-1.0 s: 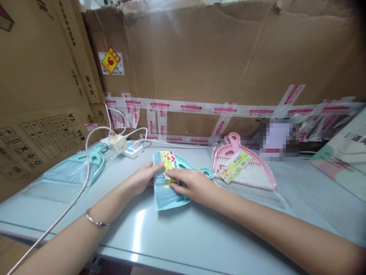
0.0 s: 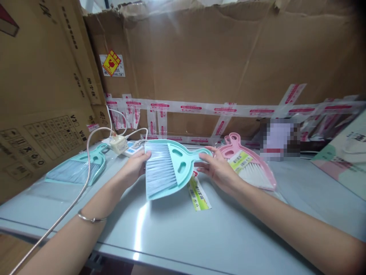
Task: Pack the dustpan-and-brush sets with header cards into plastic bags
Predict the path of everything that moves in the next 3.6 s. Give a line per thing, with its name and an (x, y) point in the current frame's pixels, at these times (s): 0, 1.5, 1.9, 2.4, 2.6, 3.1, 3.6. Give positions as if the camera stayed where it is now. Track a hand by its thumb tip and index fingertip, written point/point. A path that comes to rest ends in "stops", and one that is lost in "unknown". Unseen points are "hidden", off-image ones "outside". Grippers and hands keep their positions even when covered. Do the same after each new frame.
teal dustpan: (173, 170) (174, 160) (193, 182) (204, 163) (196, 158) (186, 166) (178, 161)
teal hand brush: (170, 165) (167, 152) (183, 182) (148, 169) (143, 168) (151, 166) (141, 162)
left hand: (155, 153)/(156, 154) (186, 188)/(175, 165) (203, 222)/(186, 182) (165, 193)/(148, 169) (160, 171)/(146, 165) (132, 178)/(152, 172) (127, 167)/(141, 168)
right hand: (197, 153)/(202, 145) (200, 166)/(196, 162) (199, 201)/(197, 176) (218, 177)/(227, 157) (207, 167)/(217, 156) (199, 177)/(190, 179) (194, 175)/(188, 177)

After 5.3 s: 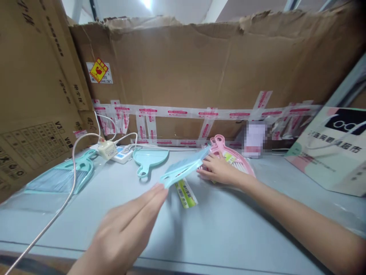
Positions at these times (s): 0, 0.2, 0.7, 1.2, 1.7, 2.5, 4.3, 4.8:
pink dustpan: (230, 159) (240, 162) (239, 166) (243, 168) (221, 157) (211, 159) (184, 160) (207, 173)
pink hand brush with white bristles: (232, 161) (241, 165) (239, 169) (243, 170) (217, 159) (207, 160) (181, 160) (204, 173)
green and yellow header card: (230, 159) (237, 161) (229, 173) (235, 173) (213, 164) (202, 169) (166, 153) (169, 155)
clear plastic bag: (234, 166) (243, 170) (242, 176) (245, 176) (219, 166) (203, 160) hidden (278, 184)
right hand: (200, 171)/(201, 170) (205, 174)/(202, 169) (237, 153)/(240, 148) (246, 150)/(252, 152) (233, 145)/(241, 146) (225, 150)/(225, 148) unknown

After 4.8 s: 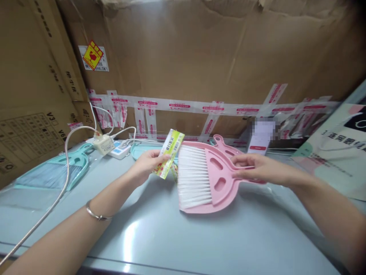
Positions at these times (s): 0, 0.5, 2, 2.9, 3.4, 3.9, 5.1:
pink dustpan: (212, 177) hidden (186, 192) (222, 184) (249, 196) (267, 203) (185, 125)
pink hand brush with white bristles: (207, 176) hidden (179, 188) (169, 162) (194, 153) (192, 157) (188, 164)
green and yellow header card: (169, 154) (167, 189) stops
left hand: (175, 158)/(175, 158) (176, 167)/(176, 157) (192, 182)/(183, 182) (165, 158)/(163, 163) (195, 158)/(187, 157) (194, 158)/(190, 158) (204, 134)/(206, 117)

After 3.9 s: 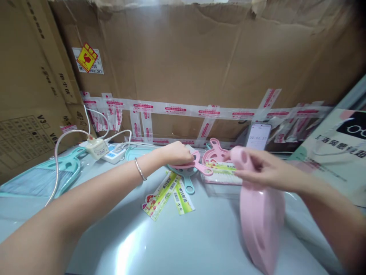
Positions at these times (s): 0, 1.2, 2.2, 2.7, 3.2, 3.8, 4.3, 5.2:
pink dustpan: (261, 214) (172, 134) (140, 158) (143, 158) (143, 159) (143, 159) (143, 159) hidden
pink hand brush with white bristles: (188, 161) (179, 172) (180, 166) (183, 166) (184, 173) stops
pink dustpan: (222, 163) (222, 163) (222, 163) (222, 163) (227, 166) (231, 167) (218, 158) (158, 151)
pink hand brush with white bristles: (222, 166) (222, 166) (222, 166) (222, 166) (228, 168) (232, 169) (217, 160) (159, 151)
green and yellow header card: (222, 167) (222, 167) (222, 167) (222, 167) (226, 170) (233, 171) (226, 182) outside
clear plastic bag: (224, 176) (224, 176) (224, 176) (224, 176) (233, 179) (239, 179) (225, 172) (158, 173)
left hand: (189, 162)/(185, 162) (193, 144)/(196, 124) (130, 178)/(145, 165) (143, 180)/(144, 164) (160, 186)/(161, 171) (164, 184)/(166, 176) (167, 171)/(168, 158) (148, 153)/(147, 149)
right hand: (233, 171)/(234, 166) (173, 148)/(164, 139) (183, 181)/(177, 173) (184, 174)/(180, 166) (226, 175)/(223, 162) (237, 156)/(239, 159) (233, 132)/(236, 135) outside

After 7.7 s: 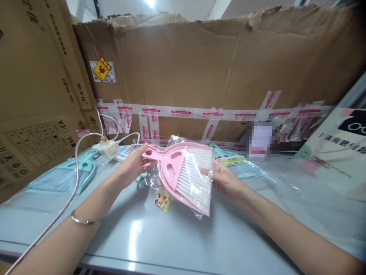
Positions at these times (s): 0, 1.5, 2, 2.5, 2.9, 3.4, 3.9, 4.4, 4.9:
pink dustpan: (183, 174) (216, 162) (259, 102) (212, 150) (199, 170) (191, 172) (166, 171) (132, 147) (157, 153)
pink hand brush with white bristles: (186, 173) (227, 159) (265, 97) (218, 150) (205, 173) (195, 178) hidden (209, 139) (190, 162)
clear plastic bag: (183, 176) (146, 128) (249, 144) (288, 192) stops
left hand: (150, 142)/(157, 148) (139, 139)/(133, 136) (245, 152)/(246, 150) (230, 208)/(227, 201) (177, 152)/(175, 148) (170, 156)/(166, 165) (170, 164)/(174, 141) (134, 132)/(133, 128) (154, 155)/(154, 155)
right hand: (199, 173)/(195, 163) (228, 148)/(220, 150) (278, 98)/(258, 94) (225, 143)/(227, 140) (216, 155)/(213, 152) (193, 167)/(191, 159) (169, 163)/(175, 162) (204, 139)/(204, 136) (195, 160)/(190, 159)

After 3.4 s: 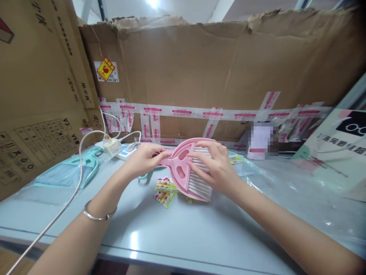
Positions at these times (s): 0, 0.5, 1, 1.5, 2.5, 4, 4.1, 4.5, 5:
pink dustpan: (190, 168) (166, 165) (135, 142) (158, 151) (161, 152) (138, 143) (138, 143) (138, 143) hidden
pink hand brush with white bristles: (192, 170) (163, 173) (204, 133) (189, 159) (191, 158) (191, 158) (191, 158) hidden hidden
bagged teal dustpan-and-brush set with card: (239, 164) (239, 164) (239, 164) (239, 164) hidden (174, 140) (176, 141) (185, 158) (183, 158)
left hand: (171, 153)/(166, 162) (170, 158)/(174, 138) (137, 128)/(136, 125) (154, 152)/(155, 153) (150, 150)/(162, 145) (157, 139)/(154, 138) (158, 138)/(155, 138) (164, 142)/(169, 141) (153, 136)/(162, 141)
right hand: (191, 163)/(190, 156) (169, 159)/(175, 158) (203, 137)/(203, 134) (195, 158)/(189, 157) unknown

